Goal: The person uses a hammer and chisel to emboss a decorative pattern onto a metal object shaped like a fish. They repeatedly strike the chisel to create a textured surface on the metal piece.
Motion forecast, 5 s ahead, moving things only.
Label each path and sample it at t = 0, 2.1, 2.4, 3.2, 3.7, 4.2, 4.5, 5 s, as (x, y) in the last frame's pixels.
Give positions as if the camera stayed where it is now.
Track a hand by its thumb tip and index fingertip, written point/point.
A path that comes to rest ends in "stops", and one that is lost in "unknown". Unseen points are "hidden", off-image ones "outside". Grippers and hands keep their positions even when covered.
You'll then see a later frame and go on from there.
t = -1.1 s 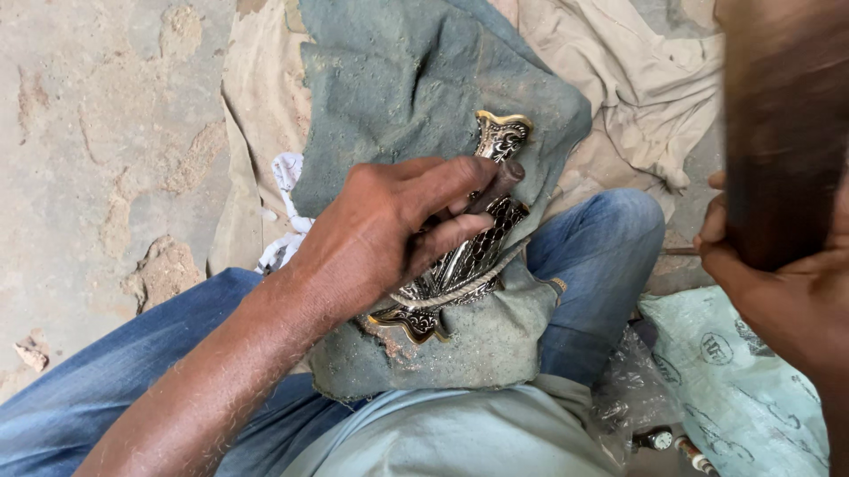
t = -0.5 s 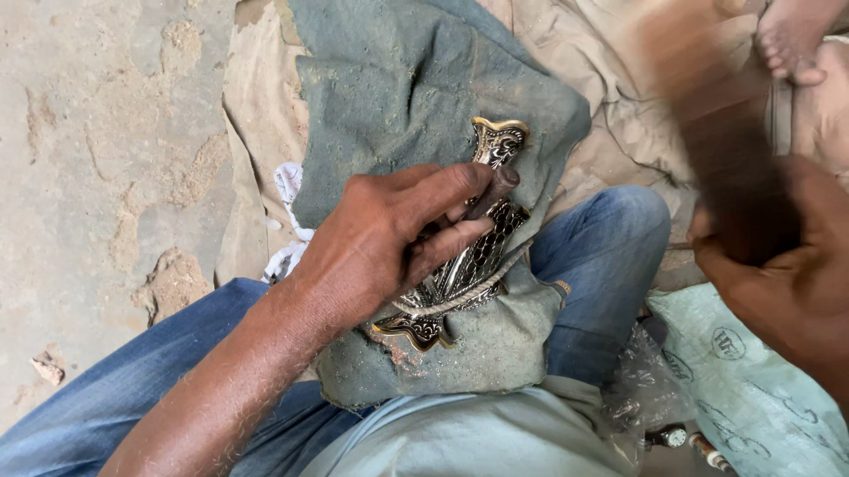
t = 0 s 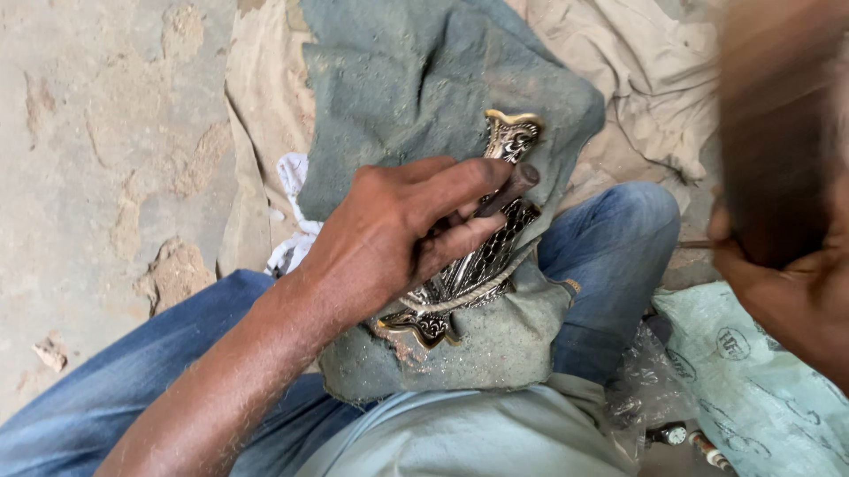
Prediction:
dark wooden mallet stick: (777, 133) (797, 93) (800, 100) (728, 115) (662, 147) (815, 105) (736, 76) (632, 126)
small steel chisel: (504, 195) (483, 177) (491, 180) (496, 183) (497, 185) (468, 170) (458, 159) (468, 166)
left hand: (499, 231)/(511, 182) (491, 218)/(488, 160) (492, 218)/(491, 161) (496, 218)/(494, 174) (496, 219)/(500, 167) (485, 205)/(465, 162) (479, 200)/(445, 174) (483, 200)/(470, 157)
right hand: (705, 238)/(708, 198) (760, 188)/(749, 171) (733, 217)/(730, 195) (720, 216)/(729, 170) (734, 217)/(722, 196) (720, 192)/(731, 166) (762, 177)/(766, 171) (757, 153)/(742, 124)

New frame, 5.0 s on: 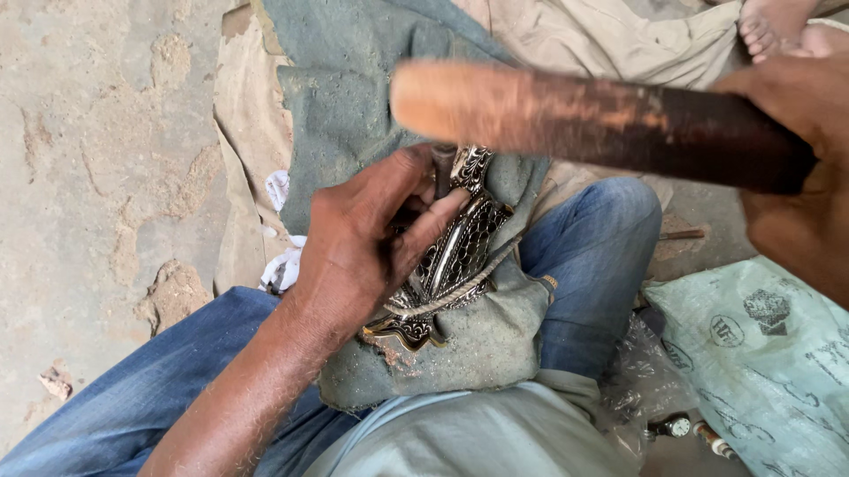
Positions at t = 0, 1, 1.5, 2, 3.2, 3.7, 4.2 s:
dark wooden mallet stick: (604, 123) (544, 118) (666, 75) (771, 92) (766, 98) (629, 81) (580, 91)
right hand: (725, 142)/(707, 115) (681, 186)/(665, 119) (671, 158)/(674, 114) (702, 170)/(687, 126) (722, 174)/(704, 144) (686, 177)/(696, 137) (691, 186)/(693, 128)

